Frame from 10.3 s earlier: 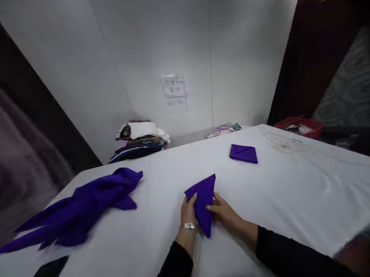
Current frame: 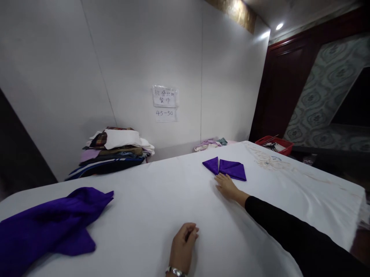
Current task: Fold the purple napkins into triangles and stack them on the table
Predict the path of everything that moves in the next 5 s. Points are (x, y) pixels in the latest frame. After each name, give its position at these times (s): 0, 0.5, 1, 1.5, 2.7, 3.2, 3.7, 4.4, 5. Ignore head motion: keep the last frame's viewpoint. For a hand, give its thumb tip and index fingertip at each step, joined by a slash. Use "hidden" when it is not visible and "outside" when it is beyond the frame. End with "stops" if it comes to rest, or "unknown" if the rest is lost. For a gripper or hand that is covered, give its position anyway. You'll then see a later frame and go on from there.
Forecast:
purple cloth napkin: (43, 225) (43, 225) (43, 225) (43, 225) (43, 225) (43, 225) (43, 237) (175, 244) (160, 261)
left hand: (197, 229)/(197, 228) (197, 237)/(197, 235) (197, 237)/(197, 235) (196, 236)/(197, 236) (194, 234)/(194, 233) (77, 258)/(81, 250) (40, 263)/(54, 243) outside outside
right hand: (218, 186)/(214, 179) (225, 188)/(222, 183) (218, 175)/(215, 175) (216, 174)/(215, 176) (207, 194)/(205, 194) outside outside (175, 255)/(170, 231) (174, 261)/(170, 237)

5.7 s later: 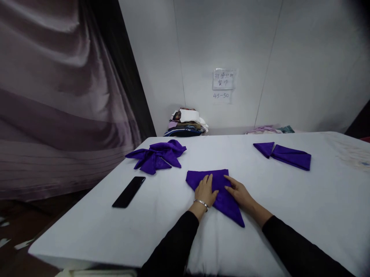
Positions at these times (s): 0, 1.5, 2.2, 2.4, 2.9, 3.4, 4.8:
purple cloth napkin: (219, 190) (244, 177) (243, 194) (242, 196) (243, 195) (233, 195) (231, 189)
left hand: (217, 190)/(213, 175) (200, 203)/(202, 204) (206, 205)/(208, 195) (207, 207)/(209, 208) (201, 194)/(209, 186) (187, 182)/(187, 180) (189, 182)/(187, 175)
right hand: (226, 186)/(224, 176) (280, 171)/(280, 169) (278, 198)/(271, 190) (281, 208)/(273, 199) (246, 222)/(238, 194) (301, 197)/(291, 190) (284, 186)/(282, 180)

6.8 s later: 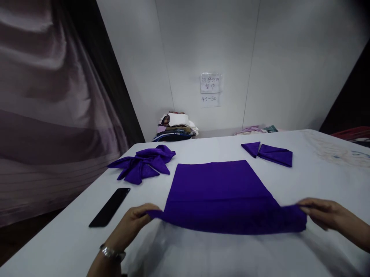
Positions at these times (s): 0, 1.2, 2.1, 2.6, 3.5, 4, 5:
purple cloth napkin: (221, 196) (216, 184) (215, 184) (218, 185) (211, 180) stops
left hand: (158, 212)/(162, 213) (177, 170)/(176, 174) (175, 172)/(174, 175) (175, 170)/(175, 173) (202, 187)/(197, 178) (196, 182)/(190, 174) (194, 170)/(188, 165)

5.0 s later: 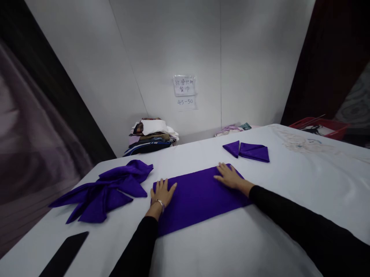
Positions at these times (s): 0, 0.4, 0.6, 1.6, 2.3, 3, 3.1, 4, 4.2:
left hand: (177, 186)/(170, 180) (185, 210)/(177, 197) (161, 217)/(156, 205) (177, 204)/(171, 193) (167, 194)/(160, 186) (172, 182)/(164, 177) (168, 183)/(161, 178) (155, 212)/(147, 206) (158, 211)/(151, 205)
right hand: (215, 178)/(216, 168) (207, 211)/(203, 192) (238, 195)/(236, 181) (222, 197)/(221, 181) (225, 175)/(226, 166) (213, 172)/(215, 164) (219, 169)/(221, 162) (243, 193)/(241, 180) (231, 196)/(228, 180)

